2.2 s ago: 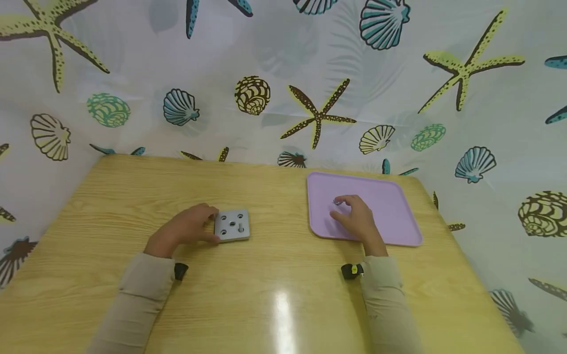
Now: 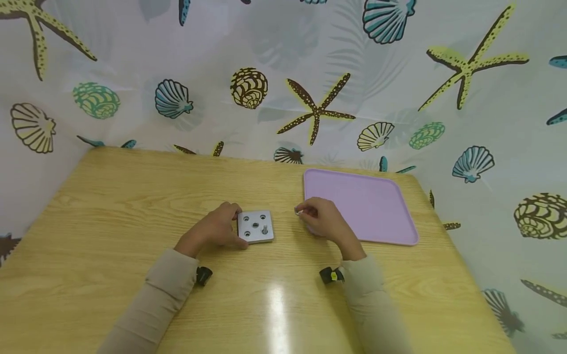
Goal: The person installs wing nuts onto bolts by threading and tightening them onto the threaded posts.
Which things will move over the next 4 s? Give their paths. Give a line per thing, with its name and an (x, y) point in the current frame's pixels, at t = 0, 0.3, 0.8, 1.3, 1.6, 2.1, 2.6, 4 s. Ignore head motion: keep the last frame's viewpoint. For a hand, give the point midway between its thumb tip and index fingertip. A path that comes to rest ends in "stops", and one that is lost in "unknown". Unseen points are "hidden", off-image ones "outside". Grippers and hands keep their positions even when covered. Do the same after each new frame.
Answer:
metal wing nut: (299, 212) (269, 224) stops
right hand: (299, 212) (273, 222) (269, 224) (268, 224) (270, 225) (273, 226) (269, 225) (272, 222)

